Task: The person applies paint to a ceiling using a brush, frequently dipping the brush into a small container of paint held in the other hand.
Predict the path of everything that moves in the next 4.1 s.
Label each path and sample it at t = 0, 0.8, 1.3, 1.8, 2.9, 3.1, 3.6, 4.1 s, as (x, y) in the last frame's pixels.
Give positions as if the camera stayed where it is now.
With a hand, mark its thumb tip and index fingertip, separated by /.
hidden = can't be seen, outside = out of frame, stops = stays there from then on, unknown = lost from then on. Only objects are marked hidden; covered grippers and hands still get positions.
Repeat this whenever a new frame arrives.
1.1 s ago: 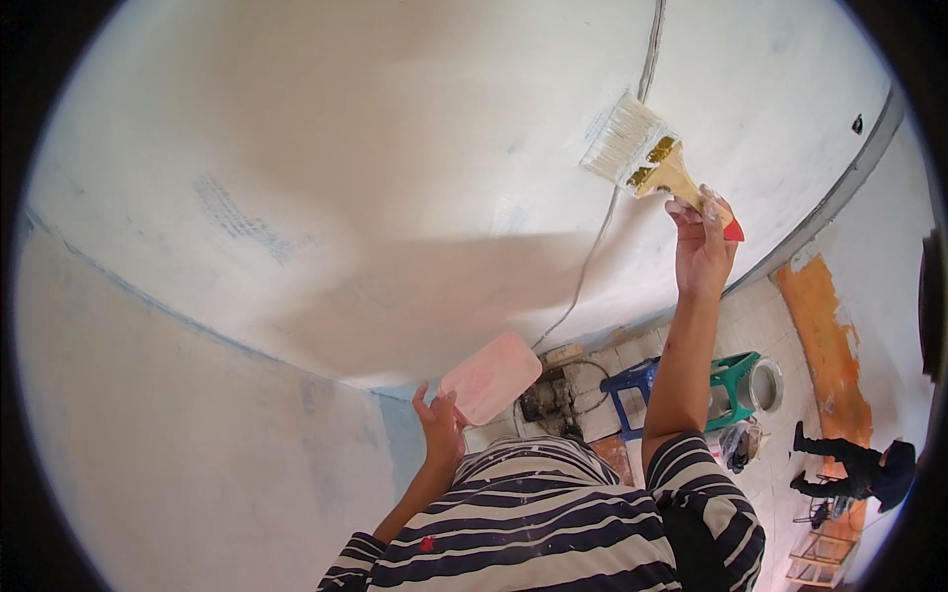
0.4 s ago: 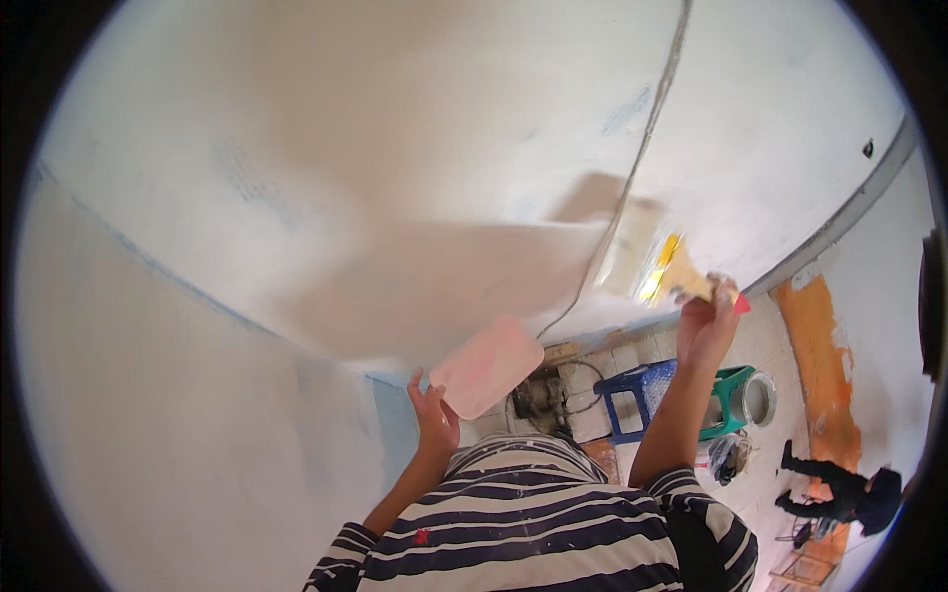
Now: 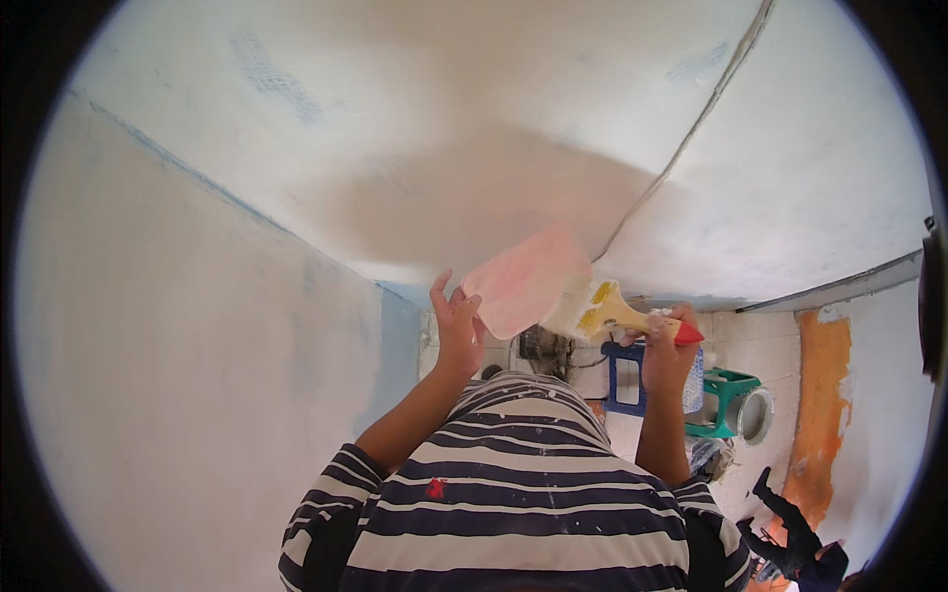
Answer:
wide wooden paintbrush with red tip: (598, 309) (634, 314) (643, 319) (615, 297) (538, 274) (547, 246) (541, 247) (533, 250)
pink plastic paint container: (526, 281) (590, 303) (593, 310) (539, 326) (451, 298) (439, 313) (422, 336) (417, 335)
left hand: (473, 300)/(454, 272) (557, 350)/(506, 307) (560, 356)/(512, 323) (514, 344)/(499, 343) (419, 322)/(403, 323) (408, 335)/(394, 332) (389, 352)/(375, 350) (383, 349)/(369, 344)
right hand: (652, 317)/(659, 319) (648, 332)/(670, 334) (664, 339)/(682, 339) (662, 325)/(654, 314) (549, 305)/(543, 310) (551, 272)/(549, 277) (544, 270)/(544, 281) (537, 275)/(538, 286)

